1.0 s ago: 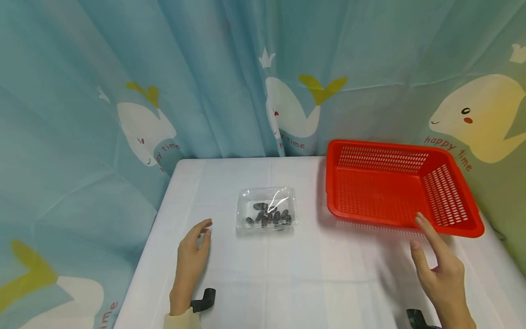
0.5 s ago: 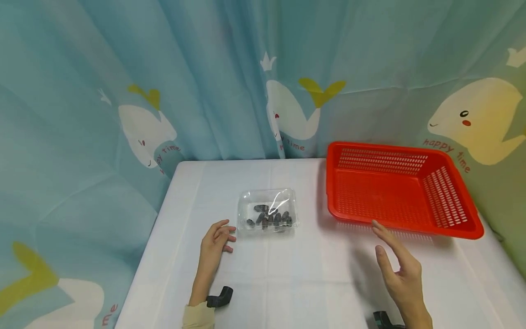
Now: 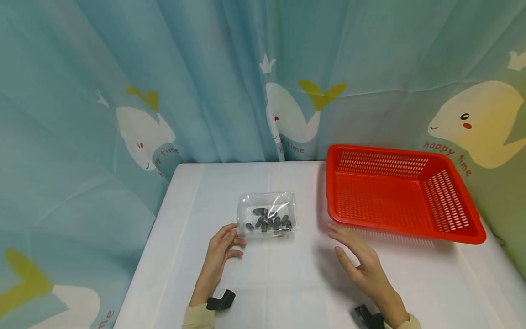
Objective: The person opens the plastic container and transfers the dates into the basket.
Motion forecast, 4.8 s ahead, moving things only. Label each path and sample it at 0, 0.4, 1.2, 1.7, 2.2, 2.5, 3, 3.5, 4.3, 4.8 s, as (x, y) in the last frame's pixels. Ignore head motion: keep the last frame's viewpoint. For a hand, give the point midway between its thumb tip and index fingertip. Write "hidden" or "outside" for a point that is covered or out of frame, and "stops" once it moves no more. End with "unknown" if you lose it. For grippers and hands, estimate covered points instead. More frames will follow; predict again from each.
left hand: (236, 228) (237, 230) (239, 231) (242, 233) (242, 233) (245, 231) stops
right hand: (332, 243) (299, 246) (271, 234) (256, 235) (247, 235) (249, 233) (249, 230) (250, 230) (249, 230) (250, 222)

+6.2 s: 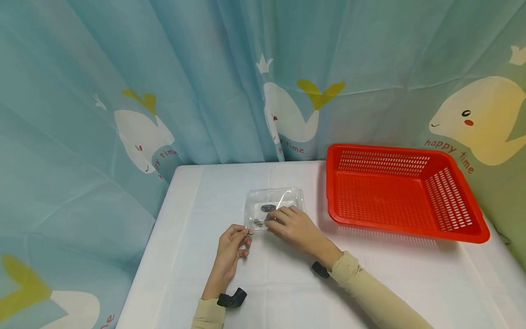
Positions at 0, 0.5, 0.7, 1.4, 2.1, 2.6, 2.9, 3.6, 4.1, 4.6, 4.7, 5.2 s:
right hand: (268, 227) (288, 229) (293, 230) (298, 235) (299, 234) (298, 233) (297, 228) (296, 224) (294, 212) (297, 192) (297, 189) (298, 180)

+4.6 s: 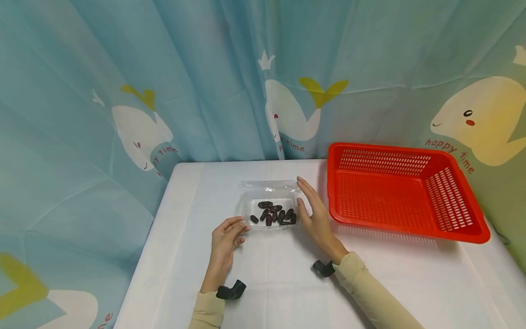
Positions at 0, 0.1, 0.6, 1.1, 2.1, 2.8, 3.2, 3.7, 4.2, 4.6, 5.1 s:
right hand: (298, 191) (298, 188) (299, 178) (298, 175) (300, 179) (300, 181) (288, 189) (276, 203) stops

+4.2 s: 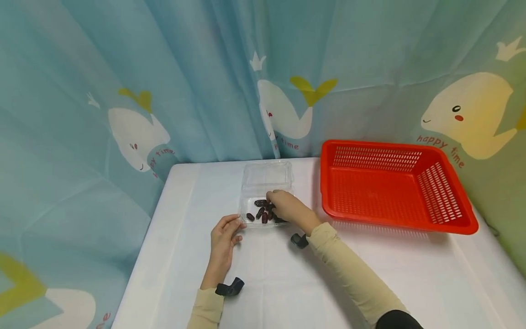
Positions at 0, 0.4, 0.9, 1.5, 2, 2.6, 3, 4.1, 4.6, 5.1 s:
dark brown date: (271, 206) (271, 206) (272, 202) (291, 190) (321, 171) (338, 167) (341, 171) (335, 175) stops
right hand: (271, 207) (270, 207) (272, 204) (292, 192) (321, 172) (338, 168) (343, 171) (339, 172) (337, 161) (293, 182)

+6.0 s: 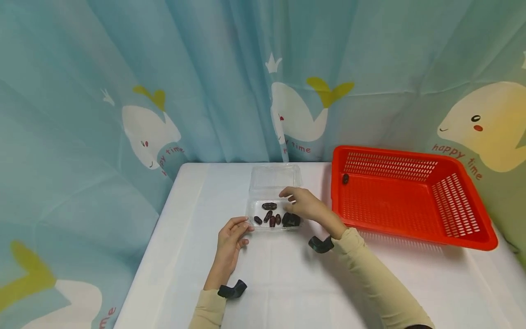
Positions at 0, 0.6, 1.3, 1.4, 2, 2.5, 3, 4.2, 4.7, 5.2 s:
pair of dark brown dates: (270, 206) (270, 206) (269, 205) (269, 205) (268, 207) (271, 204) (277, 199) (327, 169) (348, 170) (356, 176)
right hand: (283, 202) (275, 203) (269, 203) (269, 203) (268, 208) (272, 207) (278, 200) (329, 168) (349, 169) (356, 172)

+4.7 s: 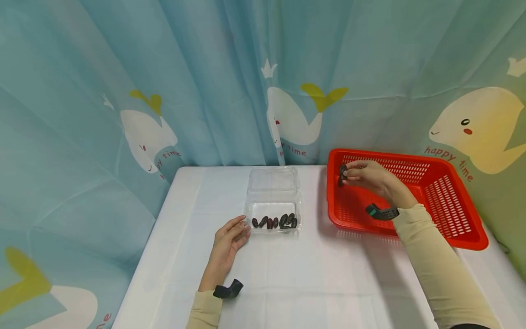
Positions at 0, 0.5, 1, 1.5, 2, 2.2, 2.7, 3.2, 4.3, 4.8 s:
pair of dark brown dates: (343, 172) (351, 178) (354, 181) (357, 186) (358, 187) (358, 187) (358, 187) (358, 189) (358, 189) hidden
right hand: (344, 171) (351, 174) (354, 178) (358, 183) (360, 185) (360, 186) (361, 187) (360, 178) (322, 176) (301, 193)

